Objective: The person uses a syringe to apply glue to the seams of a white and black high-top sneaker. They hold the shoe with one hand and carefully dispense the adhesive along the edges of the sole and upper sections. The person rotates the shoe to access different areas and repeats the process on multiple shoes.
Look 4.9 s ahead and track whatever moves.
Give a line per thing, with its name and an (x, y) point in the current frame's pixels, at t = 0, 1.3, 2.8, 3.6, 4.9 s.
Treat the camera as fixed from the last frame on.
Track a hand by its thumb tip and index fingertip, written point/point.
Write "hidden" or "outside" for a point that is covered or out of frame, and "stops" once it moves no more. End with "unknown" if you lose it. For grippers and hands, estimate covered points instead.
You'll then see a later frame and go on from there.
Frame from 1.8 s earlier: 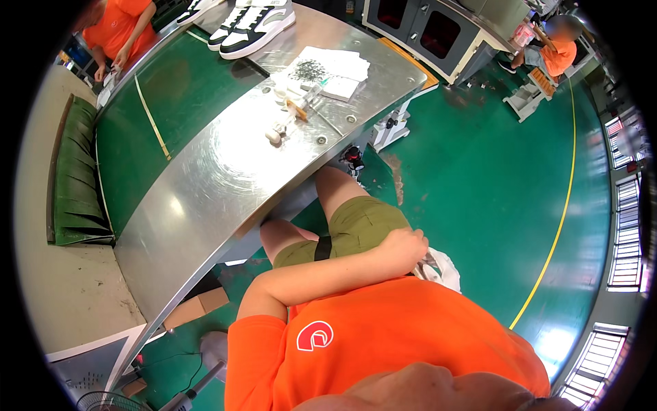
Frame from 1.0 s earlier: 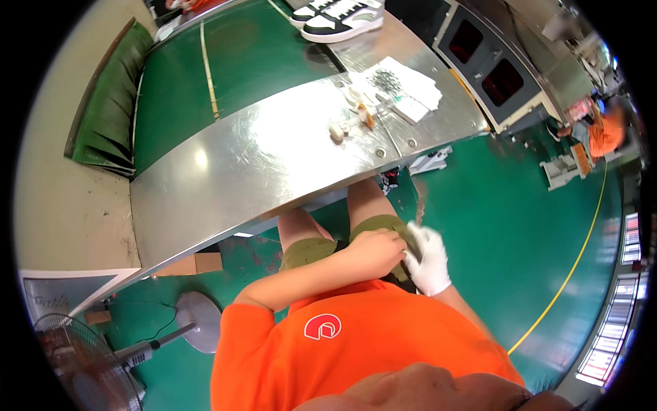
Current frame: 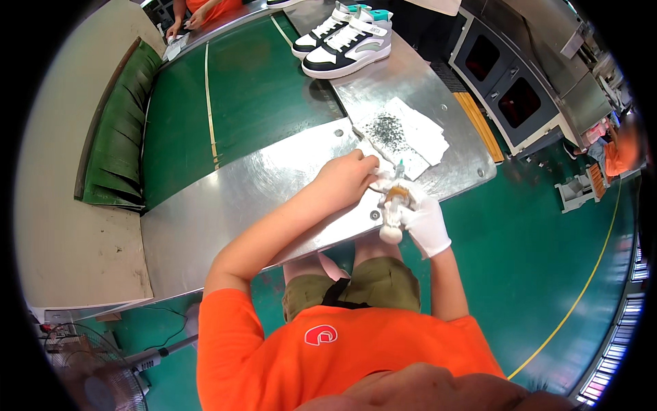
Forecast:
glue syringe with green tip: (395, 200) (400, 156) (397, 173) (368, 61) (321, 171)
white and black high-top sneaker: (348, 49) (348, 49) (190, 148) (305, 200) (261, 233)
crumpled white wiping cloth: (374, 159) (385, 119) (405, 91) stops
left hand: (375, 179)/(376, 162) (375, 112)/(377, 120) (153, 71)/(152, 36) (312, 145)/(299, 77) (262, 277)/(263, 265)
right hand: (396, 209)/(390, 187) (402, 195)/(400, 138) (380, 201)/(393, 164) (303, 119)/(357, 40) (375, 169)/(330, 174)

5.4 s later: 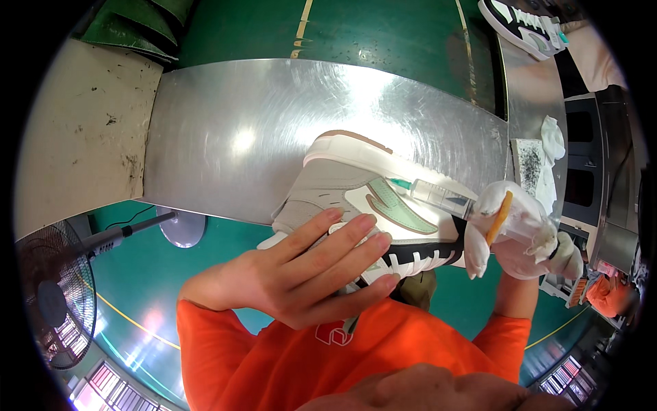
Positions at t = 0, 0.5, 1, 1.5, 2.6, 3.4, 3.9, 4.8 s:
glue syringe with green tip: (479, 213) (475, 211) (487, 213) (505, 223) (524, 253) (513, 264) (509, 272) (488, 257)
white and black high-top sneaker: (364, 206) (365, 205) (376, 208) (385, 214) (406, 216) (407, 214) (415, 209) (418, 193)
left hand: (361, 279)/(385, 276) (359, 277)/(387, 279) (360, 284)/(381, 276) (359, 280)/(378, 274) (347, 261)/(370, 257) (358, 275)/(380, 259) (362, 279)/(386, 259) (367, 253)/(382, 186)
right hand: (541, 256)/(484, 207) (531, 257)/(479, 212) (559, 235)/(484, 212) (590, 257)/(513, 219) (575, 290)/(523, 241) (542, 309)/(509, 262) (523, 315)/(506, 260) (484, 294)/(479, 246)

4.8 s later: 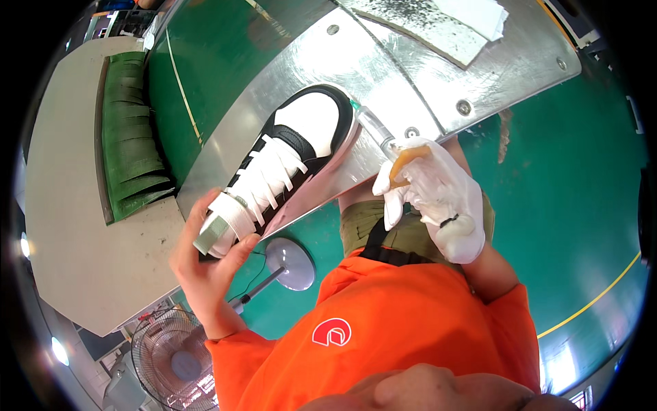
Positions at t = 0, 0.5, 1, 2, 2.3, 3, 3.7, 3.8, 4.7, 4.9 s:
glue syringe with green tip: (400, 156) (371, 157) (353, 190) (220, 158) (273, 123) (317, 114) (314, 126) (315, 129) (372, 120) (384, 116)
white and black high-top sneaker: (279, 164) (273, 173) (279, 186) (242, 171) (250, 170) (280, 169) (276, 168) (271, 168) (262, 169) (255, 163)
left hand: (254, 236)/(216, 197) (268, 247)/(225, 204) (278, 97)/(281, 90) (145, 152)/(163, 118) (156, 152)/(176, 126) (153, 152)/(167, 131) (156, 152)/(172, 128) (155, 151)/(174, 126) (171, 137)/(196, 127) (175, 135)/(204, 126)
right hand: (424, 210)/(389, 150) (388, 246)/(360, 149) (354, 277)/(340, 182) (253, 190)/(214, 129) (316, 146)/(268, 105) (371, 130)/(308, 102) (373, 149)/(312, 119) (372, 158)/(313, 128) (444, 138)/(366, 127) (414, 126)/(370, 130)

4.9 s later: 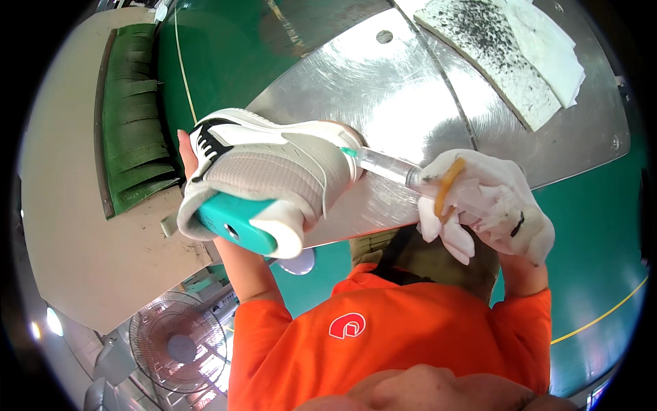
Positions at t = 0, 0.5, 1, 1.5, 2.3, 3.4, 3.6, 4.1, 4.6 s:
glue syringe with green tip: (436, 185) (430, 193) (417, 209) (403, 250) (386, 285) (463, 185) (497, 119) (501, 126) (468, 122)
white and black high-top sneaker: (269, 175) (260, 181) (284, 198) (298, 198) (304, 222) (273, 229) (188, 161) (189, 46) (175, 62)
left hand: (179, 138)/(213, 129) (198, 186)/(206, 174) (248, 270)/(276, 251) (287, 288)/(320, 273) (324, 264)/(271, 218) (286, 251)/(218, 231) (226, 185)/(164, 169) (184, 50)/(158, 59) outside
right hand: (474, 227)/(412, 184) (503, 293)/(422, 195) (455, 314)/(406, 198) (414, 353)/(393, 240) (390, 354)/(380, 282) (398, 247)/(461, 125) (432, 169)/(496, 100) (426, 174)/(483, 113) (416, 172)/(462, 109)

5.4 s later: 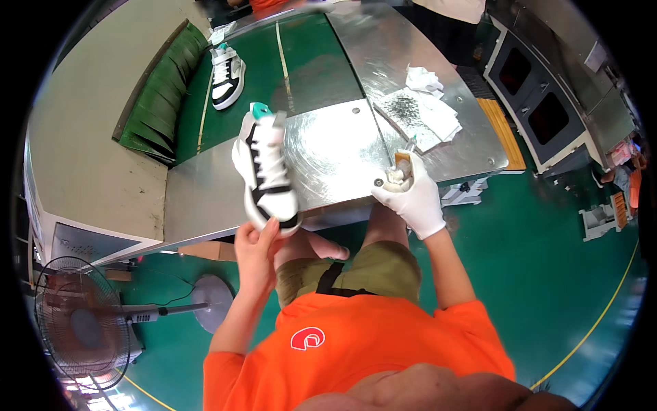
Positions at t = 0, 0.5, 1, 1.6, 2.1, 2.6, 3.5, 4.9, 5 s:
glue syringe with green tip: (401, 167) (415, 158) (421, 154) (437, 149) (436, 157) (435, 152) (308, 154) (316, 146) (320, 146)
white and black high-top sneaker: (266, 173) (263, 154) (253, 152) (221, 203) (200, 171) (264, 185) (289, 205) (294, 203) (294, 202)
left hand: (269, 218)/(271, 217) (302, 83)/(292, 88) (295, 128)/(284, 118) (279, 205)/(254, 165) (257, 189)/(249, 166) (265, 217)/(268, 206) (270, 221)/(273, 212) stops
right hand: (376, 188)/(397, 158) (395, 183)/(416, 149) (398, 178)/(419, 146) (416, 165)/(438, 135) (422, 177)/(431, 145) (430, 175)/(430, 145) (329, 141)/(308, 159) (337, 103)/(329, 155) (350, 107)/(328, 154)

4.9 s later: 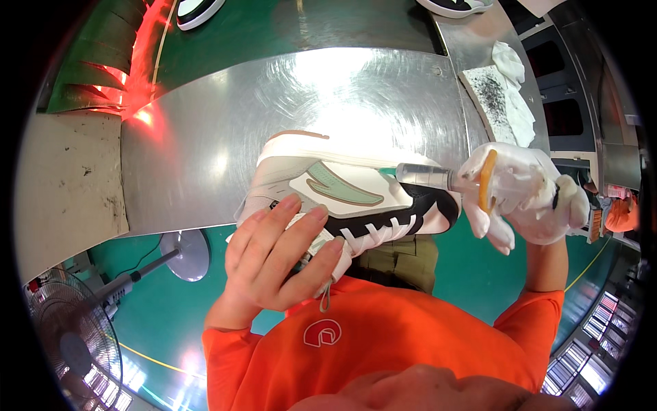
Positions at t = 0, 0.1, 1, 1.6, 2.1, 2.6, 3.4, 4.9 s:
glue syringe with green tip: (470, 182) (475, 183) (518, 191) (424, 57) (453, 21) (471, 84) (481, 87) (500, 198)
left hand: (324, 247)/(333, 242) (322, 245)/(331, 241) (307, 235)/(321, 232) (317, 229)/(338, 222) (323, 231)/(340, 222) (322, 235)/(339, 226) (321, 234)/(339, 226) (319, 236)/(335, 233)
right hand: (584, 212)/(456, 176) (581, 214)/(463, 183) (584, 234)/(501, 180) (411, 116)/(410, 68) (428, 73)/(437, 6) (456, 140)/(456, 60) (458, 152)/(459, 52) (588, 255)/(512, 187)

